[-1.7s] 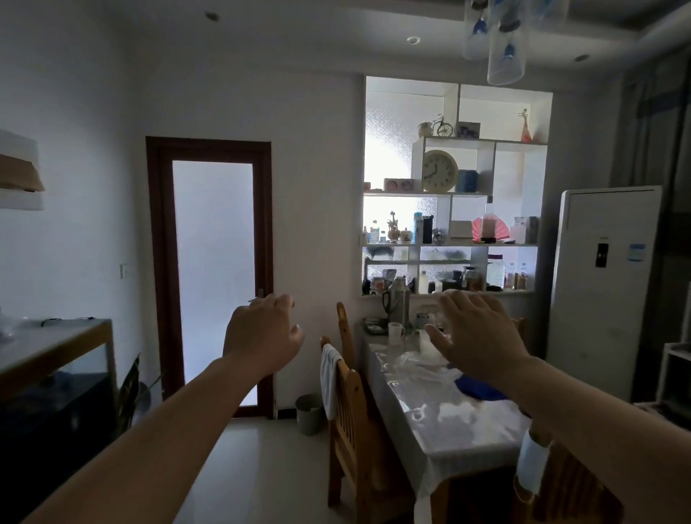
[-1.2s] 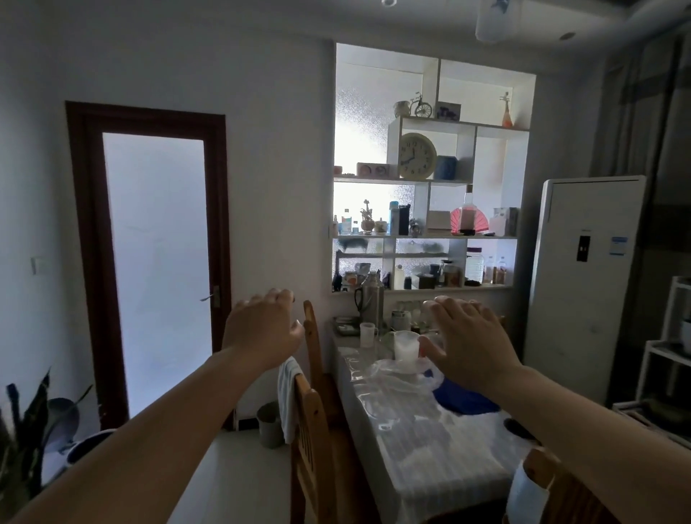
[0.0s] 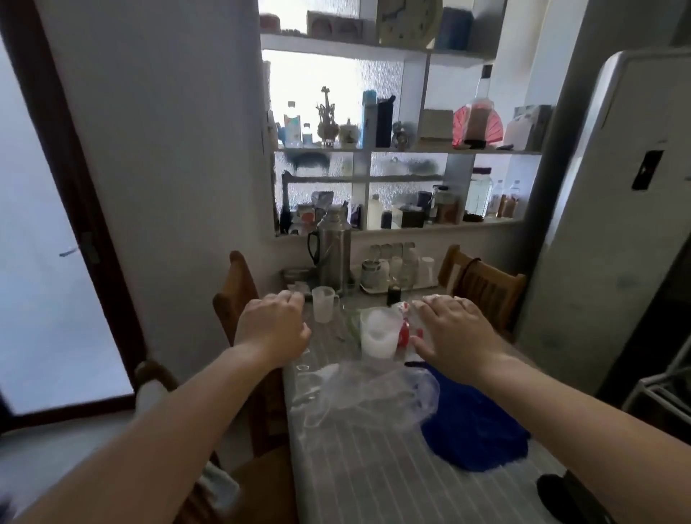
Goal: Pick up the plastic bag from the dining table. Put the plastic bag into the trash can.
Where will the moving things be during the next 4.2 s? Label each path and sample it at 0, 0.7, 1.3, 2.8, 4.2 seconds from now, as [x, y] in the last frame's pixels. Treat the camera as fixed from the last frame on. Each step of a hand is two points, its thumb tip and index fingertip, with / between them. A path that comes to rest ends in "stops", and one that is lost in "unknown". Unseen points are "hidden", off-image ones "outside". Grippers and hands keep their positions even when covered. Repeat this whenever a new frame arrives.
clear plastic bag: [369, 397] [382, 397] [355, 372] outside outside
left hand: [310, 315]/[304, 297] [343, 401]/[328, 383] [300, 341]/[303, 349] outside outside
right hand: [407, 335]/[413, 301] [414, 397]/[437, 378] [406, 367]/[407, 336] outside outside

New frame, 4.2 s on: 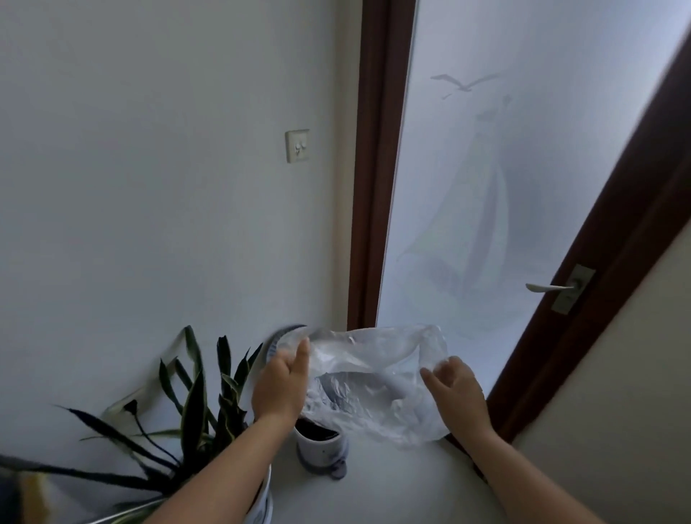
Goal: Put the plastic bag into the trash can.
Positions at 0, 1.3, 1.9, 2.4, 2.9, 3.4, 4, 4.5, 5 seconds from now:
clear plastic bag: [362, 380] [372, 355] [360, 368] [337, 389] [324, 401] [333, 398] [349, 379] [351, 382] [345, 374]
pedal trash can with gray shell-shaped lid: [321, 441] [321, 441] [321, 441] [321, 441] [321, 441] [331, 418] [348, 392] stops
left hand: [307, 339]/[298, 375] [323, 362]/[332, 385] [315, 376]/[316, 395] [300, 401]/[304, 415] [287, 407]/[291, 421] [300, 404]/[307, 415] [324, 380]/[319, 388] [333, 380]/[327, 374] [312, 371]/[315, 370]
right hand: [422, 369]/[434, 379] [393, 331]/[401, 332] [375, 341]/[381, 346] [350, 361]/[355, 364] [338, 373]/[339, 372] [344, 370]/[347, 376] [355, 358]/[357, 351] [354, 366]/[349, 357] [353, 345]/[353, 349]

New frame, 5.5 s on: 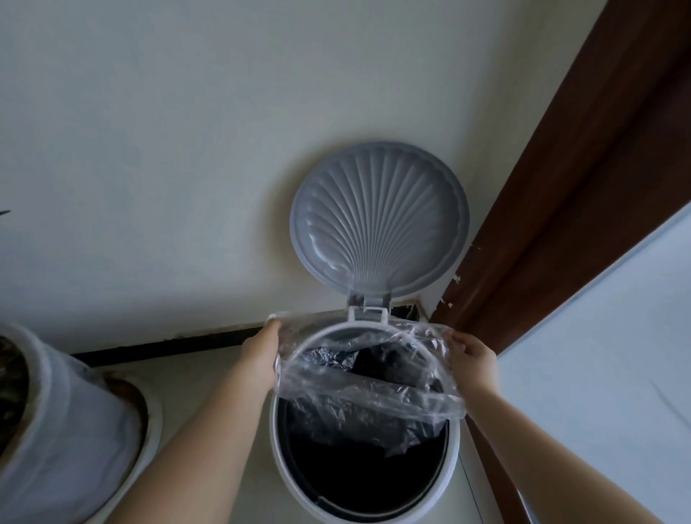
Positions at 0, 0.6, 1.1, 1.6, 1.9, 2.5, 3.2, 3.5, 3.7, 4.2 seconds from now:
clear plastic bag: [367, 378] [361, 388] [361, 386] [364, 418] [368, 424] [364, 450] [365, 428] [370, 420] [369, 420] [364, 425]
left hand: [290, 320]/[292, 336] [257, 351]/[268, 368] [343, 448]/[343, 443] [329, 523]/[335, 522] outside [312, 452]/[326, 438] [332, 392]/[306, 348] [338, 375]/[312, 325] [343, 365]/[317, 316] [325, 364]/[301, 318]
right hand: [446, 339]/[444, 332] [470, 357]/[467, 354] [404, 468]/[402, 431] [418, 519]/[425, 515] outside [428, 391]/[411, 375] [404, 344]/[400, 335] [402, 321]/[403, 319] [400, 320]/[406, 321] [422, 369]/[425, 343]

